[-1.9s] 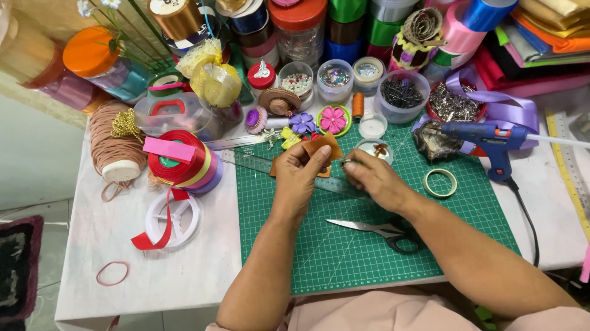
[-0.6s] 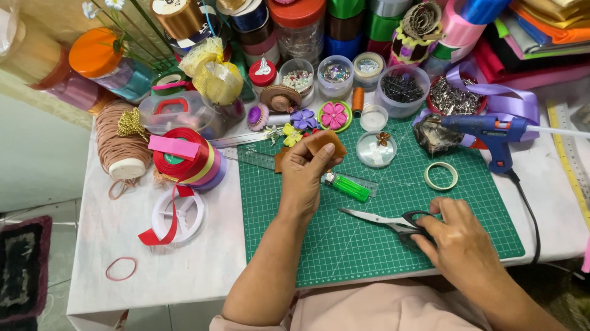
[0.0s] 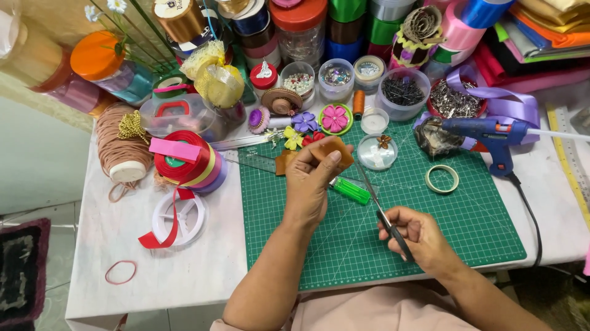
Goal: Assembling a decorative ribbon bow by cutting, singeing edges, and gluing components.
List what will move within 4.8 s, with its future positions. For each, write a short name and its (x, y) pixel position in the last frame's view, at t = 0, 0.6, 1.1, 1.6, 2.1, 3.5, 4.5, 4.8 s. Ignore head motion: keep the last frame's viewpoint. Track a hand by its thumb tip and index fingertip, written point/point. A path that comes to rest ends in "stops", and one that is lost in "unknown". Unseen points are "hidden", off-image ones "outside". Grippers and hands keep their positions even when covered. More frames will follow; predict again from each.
black-handled scissors: (383, 217) (376, 207) (376, 207) (377, 210) (376, 211) (377, 209) (402, 169) (414, 170)
golden-brown ribbon piece: (332, 152) (339, 158) (340, 158) (339, 158) (337, 157) (343, 159) (369, 195) (379, 185)
left hand: (338, 154)/(334, 160) (345, 158)/(341, 143) (347, 158)/(343, 142) (346, 157)/(342, 141) (345, 157)/(341, 142) (350, 160)/(347, 144) (375, 205)/(377, 155) (376, 187)/(364, 143)
right hand: (386, 242)/(380, 227) (376, 226)/(372, 220) (372, 226)/(374, 221) (373, 227)/(375, 222) (373, 226)/(375, 223) (374, 226)/(376, 222) (378, 193)/(390, 184) (388, 191)/(400, 184)

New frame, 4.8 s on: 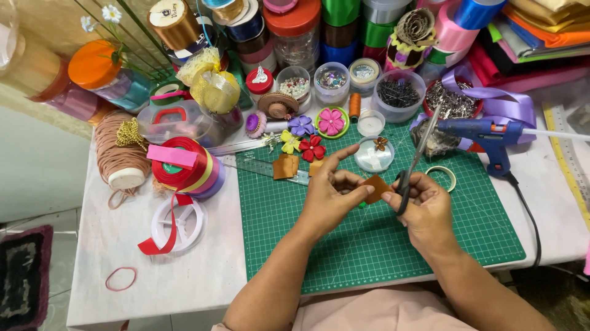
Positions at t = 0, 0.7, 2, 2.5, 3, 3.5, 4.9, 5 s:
black-handled scissors: (409, 173) (391, 218) (388, 222) (394, 213) (386, 237) stops
green lighter: (362, 203) (362, 203) (362, 203) (362, 203) (362, 203) (338, 205) (383, 155) (375, 154)
golden-brown ribbon piece: (374, 188) (359, 191) (354, 187) (348, 175) (305, 145) (310, 146) (323, 138) (326, 140)
left hand: (371, 191)/(358, 147) (360, 183)/(346, 140) (358, 181)/(339, 138) (348, 170)/(332, 135) (304, 145)/(283, 127) (309, 140)/(302, 133) (333, 139)/(326, 131) (335, 141)/(328, 132)
right hand: (384, 194)/(396, 186) (394, 244)/(386, 235) (382, 243)/(390, 240) (394, 237)/(396, 230) (402, 227)/(404, 220) (347, 194)/(342, 182) (359, 149)/(348, 140) (356, 151)/(346, 144)

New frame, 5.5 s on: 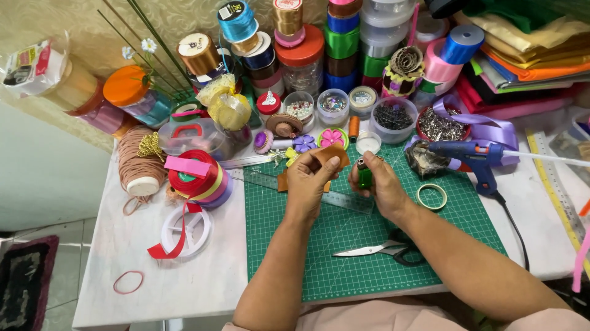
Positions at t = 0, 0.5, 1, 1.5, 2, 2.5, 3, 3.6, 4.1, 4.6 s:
green lighter: (364, 174) (365, 177) (359, 180) (358, 179) (363, 174) (372, 169) (376, 158) (384, 153) (382, 156) (365, 161)
golden-brown ribbon piece: (332, 157) (334, 159) (335, 160) (337, 162) (344, 166) (356, 172) (349, 175) (350, 158) (350, 172) (331, 160)
left hand: (338, 157)/(332, 148) (341, 161)/(336, 149) (342, 164)/(338, 151) (343, 164)/(339, 151) (350, 168)/(345, 154) (362, 174)/(357, 160) (357, 181)/(355, 171) (349, 159)/(328, 144) (354, 173)/(334, 140) (336, 158)/(312, 136)
right hand: (368, 151)/(352, 178) (366, 158)/(362, 189) (359, 167)/(360, 189) (357, 170)/(359, 191) (362, 163)/(362, 187) (372, 151)/(367, 175) (354, 165)/(355, 163) (361, 154)/(362, 157) (355, 163)/(355, 160) (353, 157)/(352, 167)

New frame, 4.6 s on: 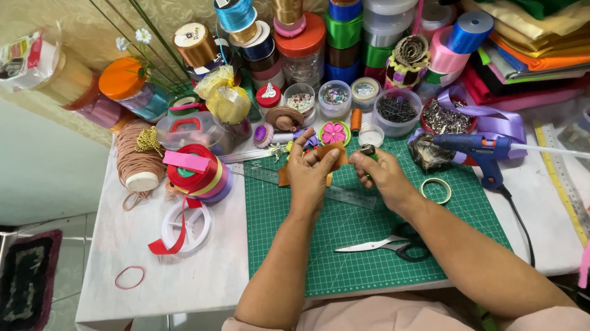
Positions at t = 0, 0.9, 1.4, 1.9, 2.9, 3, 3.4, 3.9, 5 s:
green lighter: (368, 157) (362, 176) (366, 173) (371, 169) (362, 175) (363, 173) (377, 160) (334, 193) (357, 171)
golden-brown ribbon piece: (332, 155) (334, 158) (342, 162) (351, 167) (338, 160) (340, 161) (345, 164) (284, 167) (282, 173)
golden-brown ribbon piece: (329, 179) (329, 179) hidden hidden hidden hidden hidden (319, 178) (320, 148)
left hand: (337, 153)/(312, 131) (339, 155)/(313, 133) (348, 159)/(323, 135) (360, 164)/(334, 139) (343, 157)/(319, 135) (348, 158)/(323, 134) (352, 160)/(327, 137) (286, 162)/(271, 135) (327, 147)/(322, 144)
right hand: (354, 152)/(353, 162) (359, 165)/(358, 187) (360, 159)/(361, 181) (368, 151)/(365, 176) (357, 165)/(358, 185) (358, 162)/(360, 182) (385, 136)/(366, 167) (327, 193)/(325, 179) (356, 156)/(343, 169)

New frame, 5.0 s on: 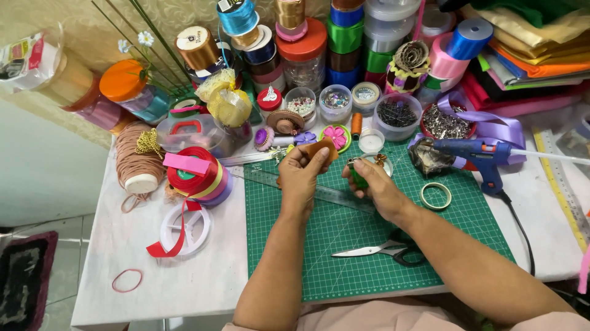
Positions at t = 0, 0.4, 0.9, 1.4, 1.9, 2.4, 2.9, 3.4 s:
green lighter: (358, 174) (362, 178) (364, 180) (361, 180) (361, 177) (366, 174) (374, 168) (377, 157)
golden-brown ribbon piece: (322, 151) (331, 156) (333, 157) (335, 158) (337, 160) (345, 164) (356, 170) (345, 168)
left hand: (328, 149)/(323, 147) (335, 154)/(328, 150) (336, 156)/(329, 154) (338, 157)/(331, 156) (342, 159)/(336, 159) (348, 163)/(340, 162) (363, 169)/(354, 166) (353, 171)/(344, 155)
right hand: (357, 159)/(344, 172) (360, 159)/(359, 190) (361, 168)/(360, 189) (356, 170)/(357, 191) (357, 169)/(359, 188) (361, 162)/(362, 184) (373, 150)/(367, 174) (350, 164)/(352, 164)

